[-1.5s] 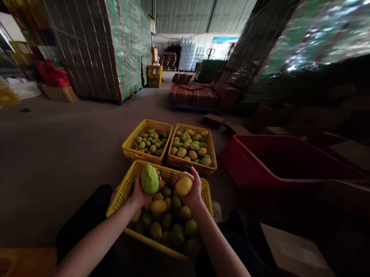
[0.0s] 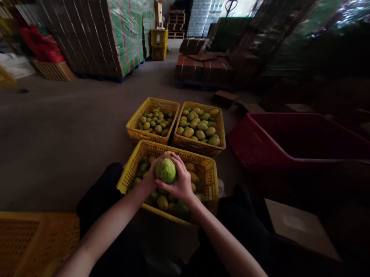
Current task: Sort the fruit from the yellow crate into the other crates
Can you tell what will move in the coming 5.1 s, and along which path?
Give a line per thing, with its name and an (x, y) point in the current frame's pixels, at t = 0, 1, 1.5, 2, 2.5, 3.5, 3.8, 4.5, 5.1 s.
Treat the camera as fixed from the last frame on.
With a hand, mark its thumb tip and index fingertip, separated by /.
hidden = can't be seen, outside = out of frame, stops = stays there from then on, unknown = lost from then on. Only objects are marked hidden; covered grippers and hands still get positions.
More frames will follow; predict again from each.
large bumpy green citron: (166, 170) (184, 166) (188, 164) (188, 171) (187, 169) (188, 160) (186, 156) (189, 157) (190, 156)
small smooth yellow lemon: hidden (161, 160) (160, 163) (160, 165) (158, 163) (161, 156) (164, 153) stops
left hand: (166, 160)/(168, 158) (159, 150)/(165, 154) (157, 149)/(164, 152) (158, 148)/(164, 159) (158, 148)/(162, 153) (156, 150)/(163, 150) (157, 148)/(163, 147) (176, 161)/(170, 143) (160, 147)/(167, 143)
right hand: (157, 180)/(167, 158) (188, 155)/(181, 156) (198, 153)/(188, 155) (197, 162)/(186, 158) (197, 153)/(186, 156) (193, 152)/(189, 154) (191, 155)/(190, 150) (182, 164)/(192, 147) (196, 155)/(194, 149)

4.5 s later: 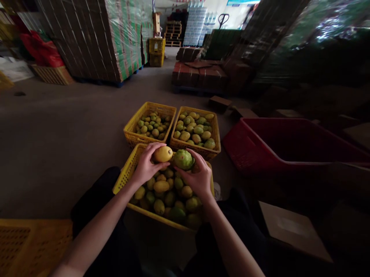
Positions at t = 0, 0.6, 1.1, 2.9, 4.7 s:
large bumpy green citron: (183, 160) (183, 158) (186, 174) (191, 160) (187, 112)
small smooth yellow lemon: (164, 154) (162, 156) (157, 172) (152, 149) hidden
left hand: (171, 164)/(165, 146) (155, 151)/(163, 146) (160, 156)/(161, 167) (155, 139)/(157, 145) (143, 177)/(141, 171)
right hand: (177, 167)/(186, 150) (190, 158)/(188, 152) (193, 161)/(187, 163) (206, 155)/(201, 155) (183, 179)/(185, 177)

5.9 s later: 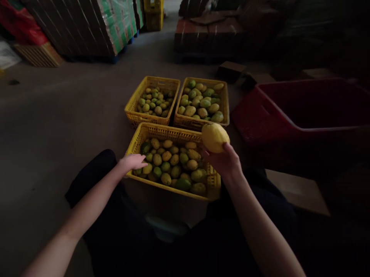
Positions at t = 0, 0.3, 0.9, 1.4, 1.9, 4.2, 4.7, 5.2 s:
large bumpy yellow citron: (215, 138) (229, 143) (257, 157) (247, 155) (232, 149) hidden (189, 141) (187, 137)
left hand: (148, 165)/(146, 159) (146, 170)/(144, 168) (162, 170)/(159, 168) unknown
right hand: (216, 141)/(213, 134) (231, 138)/(221, 134) (285, 143)/(252, 140) (270, 140)/(240, 139) (253, 136)/(229, 137) unknown

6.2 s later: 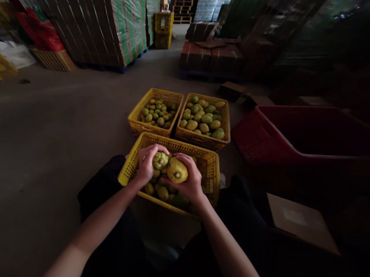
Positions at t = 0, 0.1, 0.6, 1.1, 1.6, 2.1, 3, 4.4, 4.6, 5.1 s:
large bumpy yellow citron: (177, 170) (176, 170) (175, 171) (180, 164) (181, 164) (184, 167) (194, 172) (183, 175) (183, 174) (183, 161)
small bumpy green citron: (160, 161) (160, 161) (159, 161) (157, 154) (155, 152) (155, 156) (158, 159) (160, 165) (160, 163) (158, 148)
left hand: (156, 147)/(167, 155) (156, 147)/(167, 156) (158, 147)/(167, 157) (150, 140)/(158, 144) (151, 146)/(157, 141) (150, 150)/(157, 145) (153, 153)/(159, 147) (163, 151)/(163, 153) (161, 149)/(162, 148) (151, 143)/(163, 142)
right hand: (163, 178)/(174, 159) (162, 179)/(173, 159) (162, 179)/(172, 158) (170, 167)/(183, 155) (187, 149)/(178, 155) (188, 153)/(182, 157) (199, 159)/(192, 161) (189, 164)/(181, 164) (191, 161)/(182, 158) (191, 156)/(184, 154)

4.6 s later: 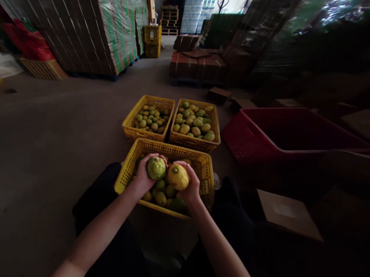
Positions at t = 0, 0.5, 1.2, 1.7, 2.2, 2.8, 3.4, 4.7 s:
large bumpy yellow citron: (178, 177) (178, 165) (177, 164) (178, 164) (174, 163) (170, 167) (170, 170) (175, 169)
small bumpy green citron: (156, 168) (153, 154) (155, 151) (149, 155) (147, 157) (151, 163) (150, 162) (156, 166)
left hand: (156, 155)/(157, 153) (146, 149)/(157, 147) (148, 147)/(157, 149) (141, 149)/(156, 156) (150, 160)/(145, 153) (152, 171)/(153, 156) (148, 169)/(148, 152) (159, 166)/(158, 164)
right hand: (185, 164)/(176, 162) (184, 159)/(178, 158) (185, 158)/(178, 159) (187, 156)/(175, 159) (175, 162)/(176, 156) (164, 174)/(171, 160) (168, 179)/(171, 159) (179, 162)/(176, 160)

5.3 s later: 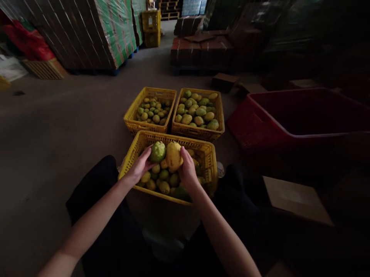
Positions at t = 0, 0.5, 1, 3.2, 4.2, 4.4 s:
large bumpy yellow citron: (174, 156) (175, 155) (168, 157) (177, 159) (193, 157) (192, 159)
small bumpy green citron: (158, 152) (152, 153) (153, 155) (158, 151) (150, 155) (153, 156)
left hand: (154, 147)/(157, 146) (147, 145)/(154, 145) (151, 147)/(154, 146) (154, 145)/(159, 144) (148, 144)/(149, 141) (150, 145)/(149, 146)
right hand: (180, 148)/(175, 149) (182, 145)/(175, 147) (173, 149)/(168, 150) (179, 148)/(178, 150) (196, 147)/(193, 146) (196, 150)/(195, 150)

